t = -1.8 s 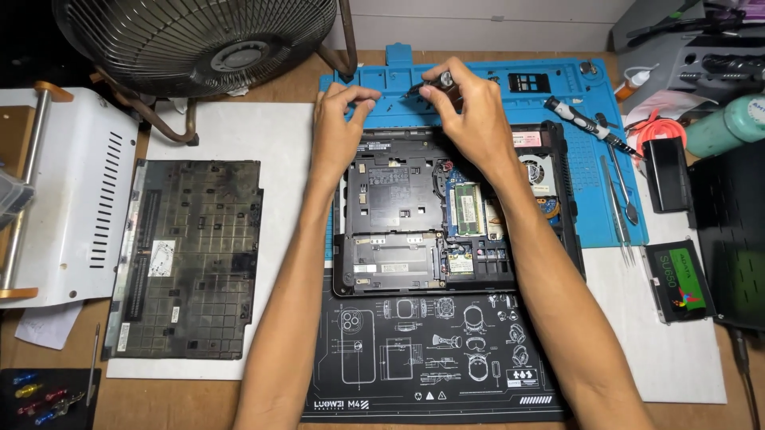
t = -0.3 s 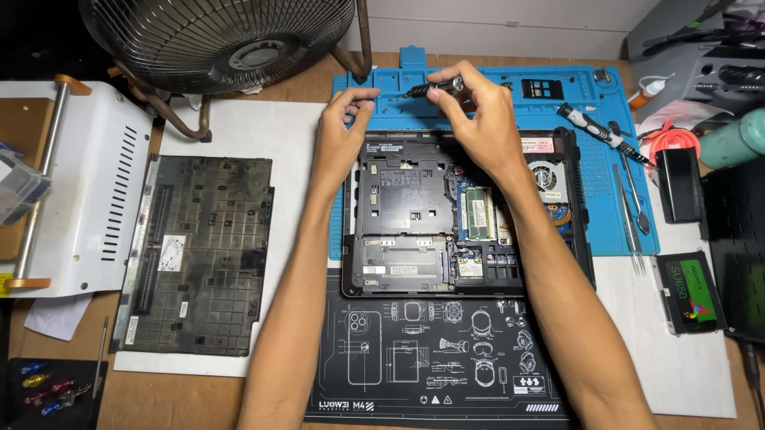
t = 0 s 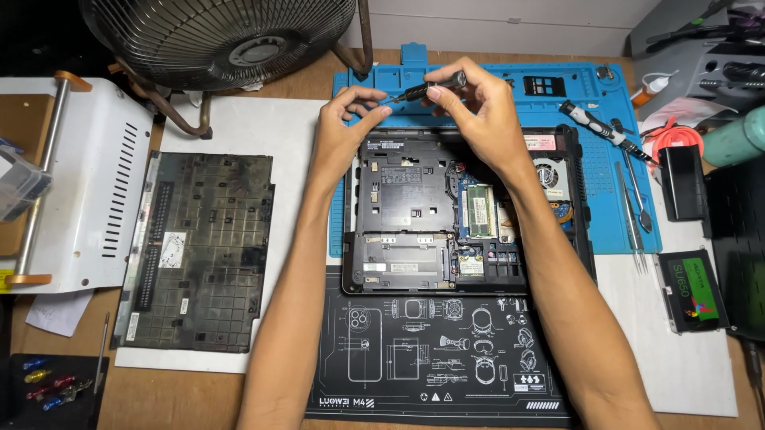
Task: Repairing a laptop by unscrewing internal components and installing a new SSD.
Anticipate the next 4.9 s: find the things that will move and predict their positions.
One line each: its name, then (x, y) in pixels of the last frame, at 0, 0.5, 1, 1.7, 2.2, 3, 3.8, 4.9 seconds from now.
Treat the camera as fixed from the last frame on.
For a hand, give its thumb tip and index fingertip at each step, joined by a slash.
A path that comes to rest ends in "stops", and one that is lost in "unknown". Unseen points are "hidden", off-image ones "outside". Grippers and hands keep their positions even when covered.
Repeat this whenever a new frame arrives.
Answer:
open black laptop: (466, 210) (466, 210) (466, 210) (467, 210) (466, 217) (477, 222) (471, 222) (467, 223)
black and silver precision screwdriver: (428, 88) (425, 90) (426, 93) (465, 59) (464, 85) (470, 138) (442, 146) (436, 144)
left hand: (388, 109)/(386, 100) (384, 105)/(390, 106) (392, 114)/(389, 113) (388, 110)/(359, 143) (374, 89)/(352, 128) (380, 80)/(377, 143) (368, 74)/(387, 134) (368, 71)/(382, 139)
right hand: (428, 90)/(425, 82) (428, 91)/(425, 83) (423, 96)/(423, 85) (456, 70)/(463, 54) (452, 95)/(460, 78) (455, 155)/(450, 131) (420, 158)/(437, 139) (412, 140)/(439, 138)

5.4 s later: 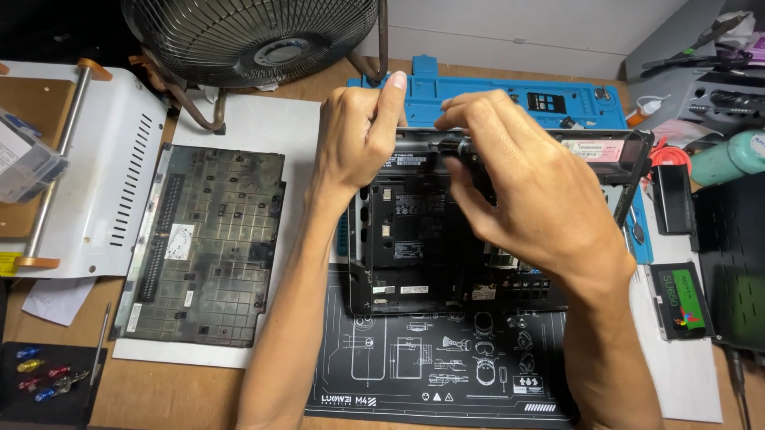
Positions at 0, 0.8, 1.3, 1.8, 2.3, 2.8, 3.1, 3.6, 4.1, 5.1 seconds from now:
open black laptop: (480, 223) (484, 224) (481, 225) (480, 224) (469, 224) (468, 224) (465, 224) (469, 232) (474, 226) (474, 226)
black and silver precision screwdriver: (457, 147) (461, 144) (453, 147) (450, 146) (434, 142) (498, 113) (507, 112) hidden hidden hidden
black and green ADATA SSD: (680, 300) (680, 300) (680, 300) (680, 300) (680, 300) (680, 300) (680, 300) (680, 300) (682, 300) (643, 267)
left hand: (399, 78)/(398, 143) (400, 80)/(399, 143) (398, 81)/(397, 143) (391, 81)/(396, 142) (418, 130)/(381, 153) (410, 137)/(373, 149) (411, 139)/(375, 156) (414, 147)/(386, 160) (623, 301)/(612, 305) (634, 273)/(638, 254)
right hand: (452, 160)/(448, 125) (435, 149)/(471, 138) (450, 156)/(452, 137) (445, 156)/(454, 142) (443, 149)/(439, 131) (486, 129)/(494, 105) (494, 128)/(498, 83) (589, 183)/(553, 163) (675, 317)/(716, 289) (613, 298)/(677, 263)

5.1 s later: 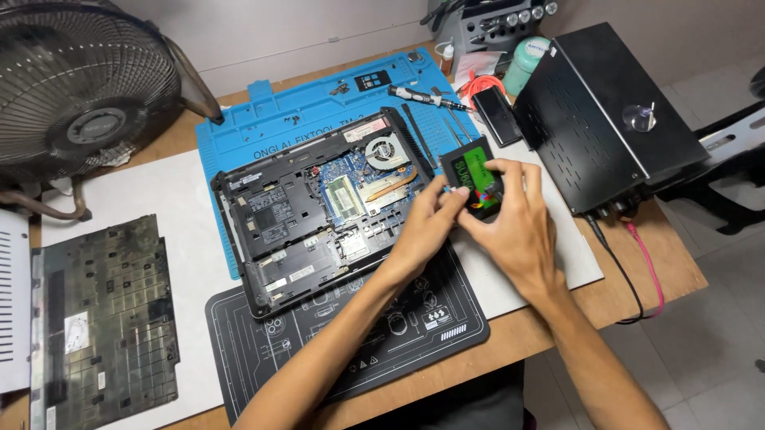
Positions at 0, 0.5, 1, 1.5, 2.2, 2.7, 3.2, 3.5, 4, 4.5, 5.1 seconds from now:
black and silver precision screwdriver: hidden hidden (346, 243) (334, 250) (361, 239) (353, 245) (340, 265) (345, 262) (344, 268) (346, 275) (341, 278)
black and green ADATA SSD: (473, 179) (308, 212) (304, 230) (297, 241) (300, 263) (303, 262) (292, 265) stops
left hand: (466, 186)/(471, 171) (292, 209)/(300, 201) (281, 233)/(286, 216) (317, 266)/(285, 215) (315, 300)/(294, 243) (321, 298)/(297, 240) (265, 255)/(260, 228) (290, 280)/(265, 218) (287, 279)/(268, 218) (297, 278)/(271, 214) (304, 276)/(272, 214)
right hand: (462, 213)/(489, 165) (335, 224)/(324, 201) (344, 233)/(338, 225) (331, 241)/(324, 238) (355, 226)/(350, 225) (345, 232)/(340, 231) (331, 273)/(333, 258) (334, 277)/(338, 253) (332, 279)/(331, 259) (333, 278)/(334, 264) (323, 283)/(324, 263)

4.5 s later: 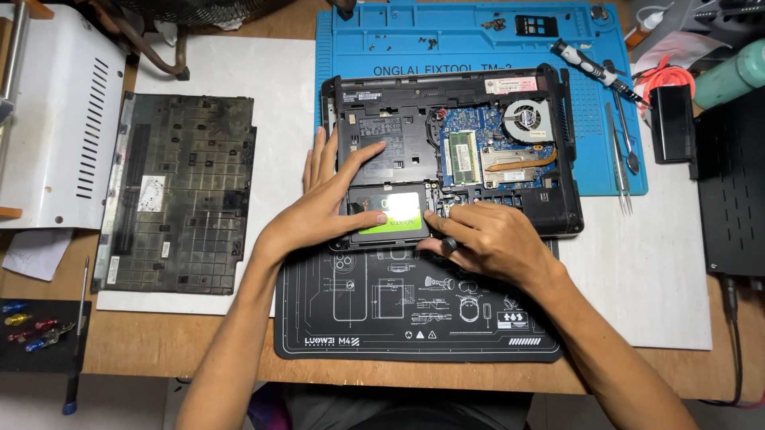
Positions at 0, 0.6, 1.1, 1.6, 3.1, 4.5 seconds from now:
black and silver precision screwdriver: (448, 245) (444, 248) (443, 247) (616, 116) (588, 160) (588, 160)
black plastic spudger: (568, 107) (568, 107) (568, 107) (568, 107) (408, 156) (349, 161)
left hand: (391, 227)/(385, 147) (397, 227)/(386, 147) (404, 217)/(380, 155) (443, 249)/(434, 221) (323, 190)/(336, 181) (350, 200)/(354, 188)
right hand: (426, 240)/(429, 226) (413, 242)/(421, 221) (418, 232)/(424, 220) (608, 126)/(642, 74) (419, 145)/(416, 133) (336, 176)/(337, 159)

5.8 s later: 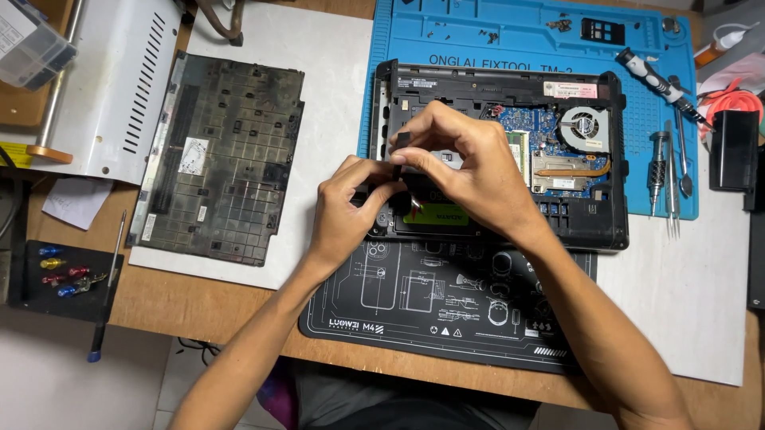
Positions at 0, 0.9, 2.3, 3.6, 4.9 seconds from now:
black plastic spudger: (400, 146) (406, 147) (396, 150) (397, 191) (646, 27)
left hand: (402, 182)/(399, 178) (401, 185)/(401, 179) (389, 181)/(390, 169) (386, 220)/(405, 169) (394, 188)/(405, 168)
right hand: (395, 155)/(395, 145) (395, 166)/(407, 149) (385, 174)/(389, 172) (389, 202)/(383, 198) (627, 55)/(597, 67)

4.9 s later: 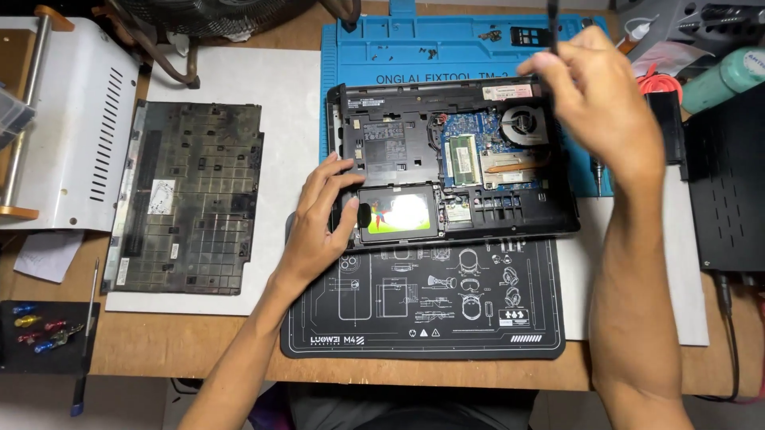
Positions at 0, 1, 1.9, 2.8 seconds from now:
black and silver precision screwdriver: (598, 174) (593, 155) (582, 89) (430, 32)
black plastic spudger: (553, 30) (573, 126) stops
left hand: (354, 201)/(363, 181) (425, 198)/(429, 178) (425, 192)/(426, 181) (367, 82)/(379, 83)
right hand: (539, 56)/(519, 69) (577, 151)/(603, 157) (570, 80)/(597, 88) (438, 34)/(442, 32)

